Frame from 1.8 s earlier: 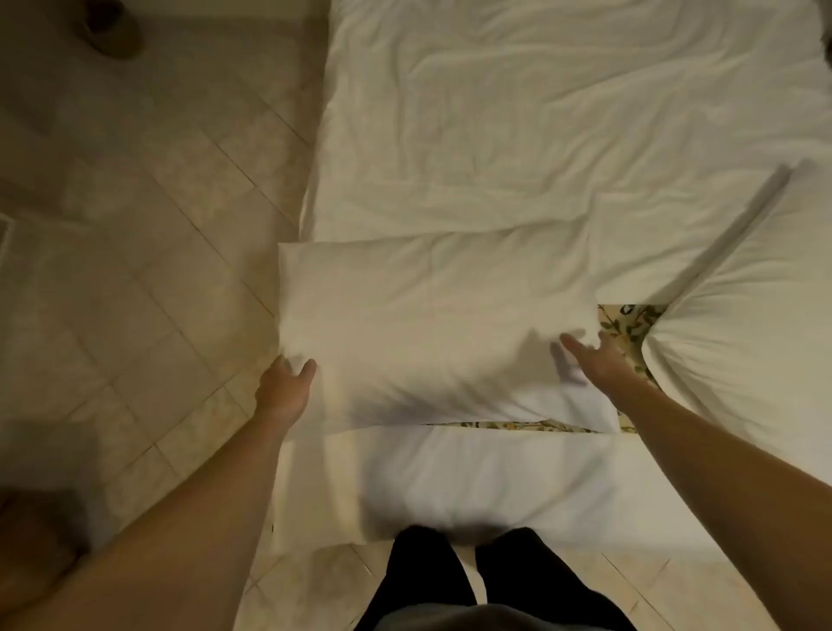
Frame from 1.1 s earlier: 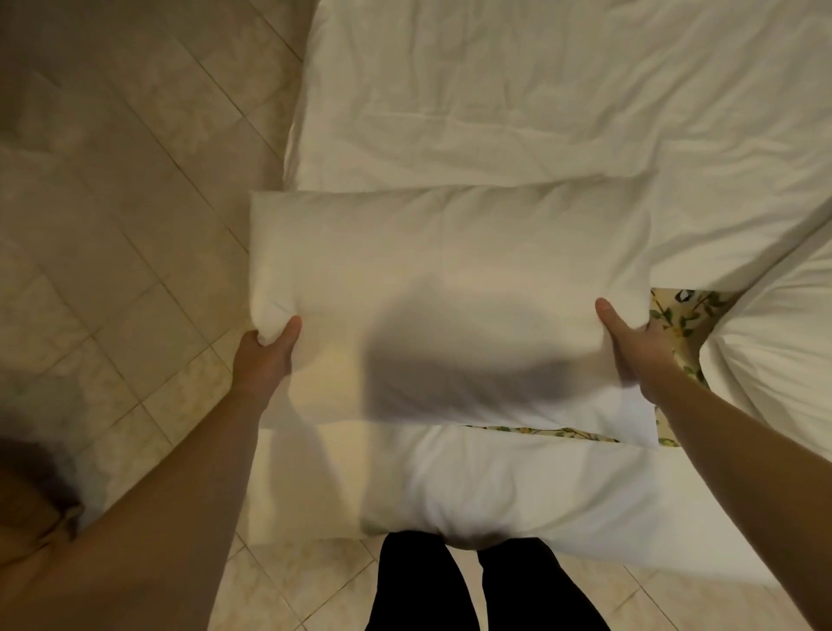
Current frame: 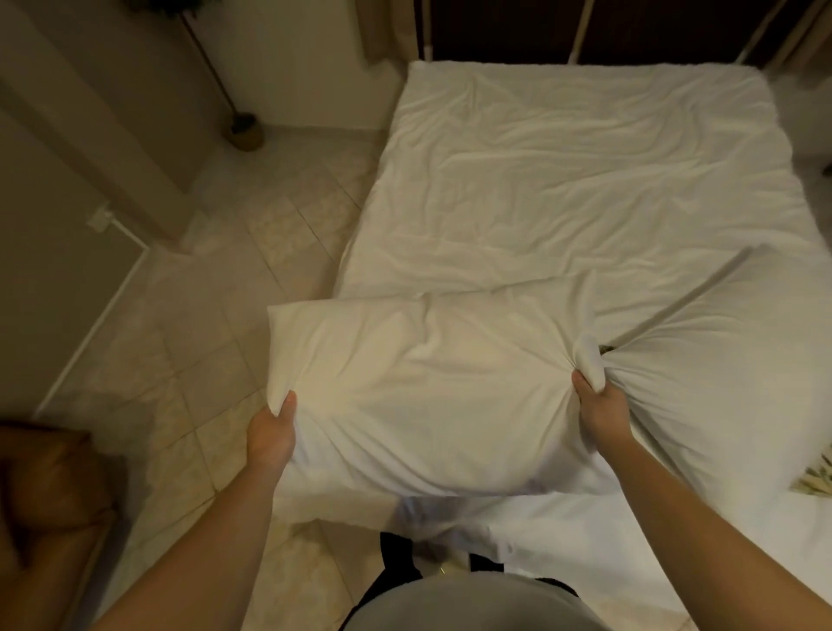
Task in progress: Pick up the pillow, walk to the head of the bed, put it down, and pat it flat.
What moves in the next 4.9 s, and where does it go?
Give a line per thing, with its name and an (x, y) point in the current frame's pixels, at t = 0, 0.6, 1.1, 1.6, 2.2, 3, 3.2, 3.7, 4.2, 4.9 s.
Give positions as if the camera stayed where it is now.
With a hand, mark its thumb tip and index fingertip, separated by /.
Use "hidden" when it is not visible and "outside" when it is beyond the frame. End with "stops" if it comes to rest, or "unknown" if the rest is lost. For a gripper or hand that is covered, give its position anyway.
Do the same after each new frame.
white pillow: (435, 393) (361, 457) (119, 578) (12, 570) outside (27, 287) (60, 259) (139, 175) (219, 123) (293, 72)
left hand: (291, 393)/(288, 406) (163, 505)/(172, 509) outside outside outside outside outside (24, 146)/(32, 164) (136, 86)/(141, 103) (237, 23)/(239, 39)
right hand: (578, 375)/(576, 386) (521, 395)/(531, 402) (288, 472)/(309, 475) (160, 439)/(186, 444) (85, 336)/(117, 340) (108, 247)/(134, 259) (135, 229)/(157, 244) (206, 152)/(210, 169) (271, 103)/(273, 119) (331, 62)/(328, 75)

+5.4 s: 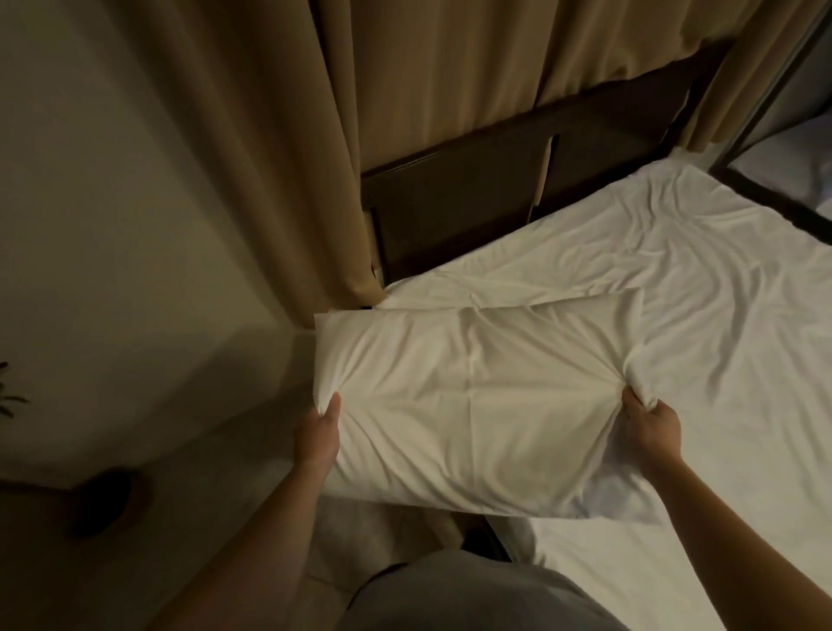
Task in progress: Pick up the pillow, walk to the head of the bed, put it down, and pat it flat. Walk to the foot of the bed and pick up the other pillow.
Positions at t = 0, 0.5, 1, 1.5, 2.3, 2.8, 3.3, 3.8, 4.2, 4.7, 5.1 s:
white pillow: (481, 407) (503, 325) (504, 274) (485, 263) (476, 279) stops
left hand: (339, 397)/(332, 409) (390, 299)/(384, 318) (410, 263)/(408, 276) (415, 270)/(416, 291) (420, 268)/(396, 271) (428, 259)/(415, 250) (435, 257)/(421, 244) (440, 269)/(431, 257) (438, 258)/(431, 258) (474, 263)/(467, 255) (535, 289)/(529, 276)
right hand: (629, 390)/(622, 411) (626, 298)/(620, 314) (593, 230)/(592, 248) (549, 201)/(553, 213) (518, 218)/(530, 217) (498, 221)/(506, 215) (514, 218)/(523, 211) (535, 243)/(548, 240) (535, 245)/(548, 247) (585, 257)/(602, 258) (664, 299)/(686, 290)

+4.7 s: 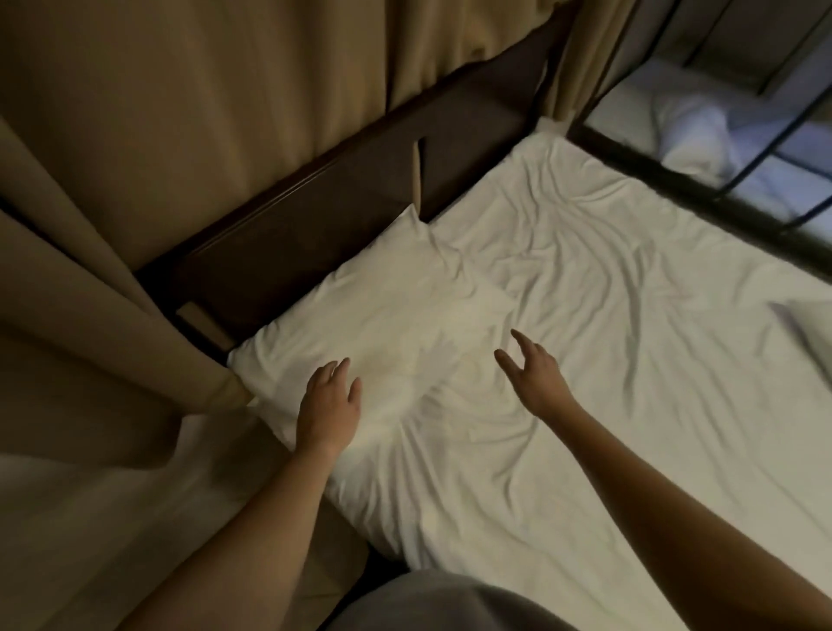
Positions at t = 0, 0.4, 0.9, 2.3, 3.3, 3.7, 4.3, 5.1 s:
left hand: (356, 379)/(345, 360) (447, 442)/(434, 408) (546, 482)/(539, 433) outside unknown
right hand: (498, 351)/(515, 334) (619, 450)/(632, 408) (796, 593)/outside unknown

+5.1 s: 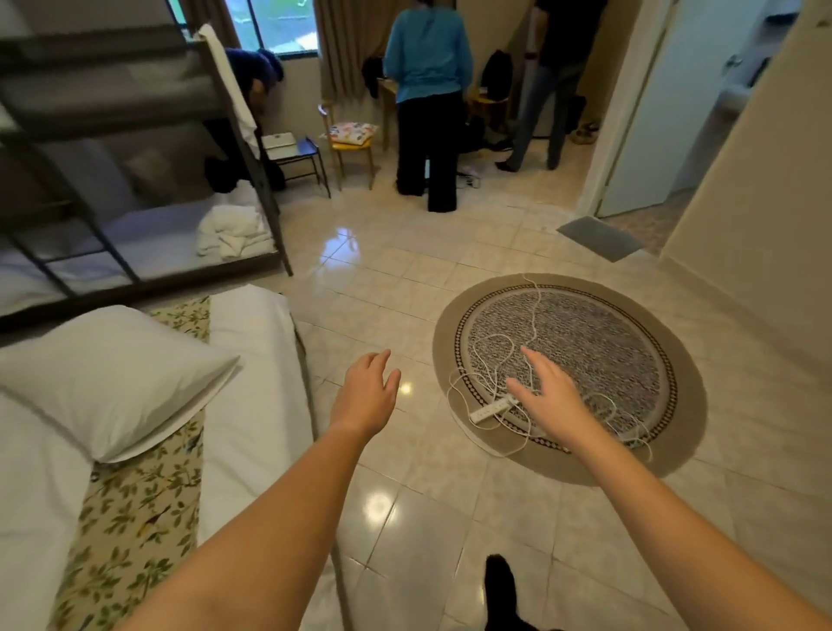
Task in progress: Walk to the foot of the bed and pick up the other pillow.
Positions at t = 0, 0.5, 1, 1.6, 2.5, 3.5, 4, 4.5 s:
left hand: (396, 369)/(386, 349) (363, 286)/(349, 280) (294, 232)/(284, 229) (243, 200)/(233, 200) (166, 179)/(155, 184) (88, 192)/(79, 204) (56, 236)/(49, 251) (42, 275)/(42, 292)
right hand: (505, 378)/(522, 346) (445, 270)/(446, 248) (363, 210)/(365, 198) (299, 178)/(300, 171) (207, 152)/(204, 150) (105, 174)/(91, 178) (58, 208)/(38, 215) (19, 239)/(6, 265)

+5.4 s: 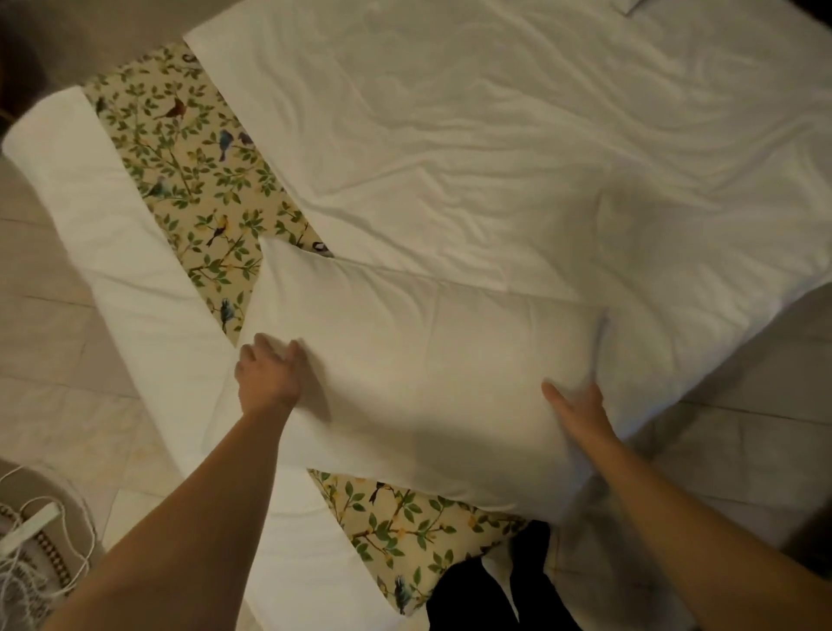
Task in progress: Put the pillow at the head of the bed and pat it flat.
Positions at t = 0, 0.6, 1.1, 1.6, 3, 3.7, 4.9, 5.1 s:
white pillow: (416, 384) (418, 384) (500, 401) (774, 434) outside outside outside outside
left hand: (296, 342)/(268, 346) (269, 343)/(277, 361) (334, 344)/(339, 368) (642, 347)/(616, 376) outside outside outside outside
right hand: (542, 382)/(586, 381) (548, 386)/(574, 389) (681, 404)/(685, 407) outside outside outside outside outside

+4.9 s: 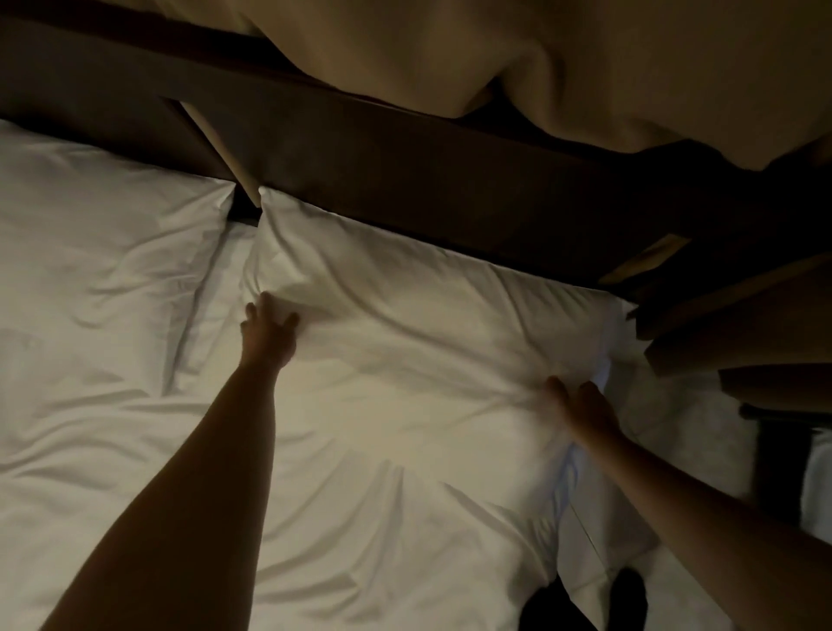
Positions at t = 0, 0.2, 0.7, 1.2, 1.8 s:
left hand: (294, 318)/(265, 300) (309, 324)/(274, 304) (334, 325)/(316, 298) (376, 336)/(354, 303) (367, 359)/(353, 339)
right hand: (552, 382)/(581, 396) (558, 362)/(602, 351) (543, 333)/(564, 305) (482, 343)/(498, 309) (479, 371)/(488, 330)

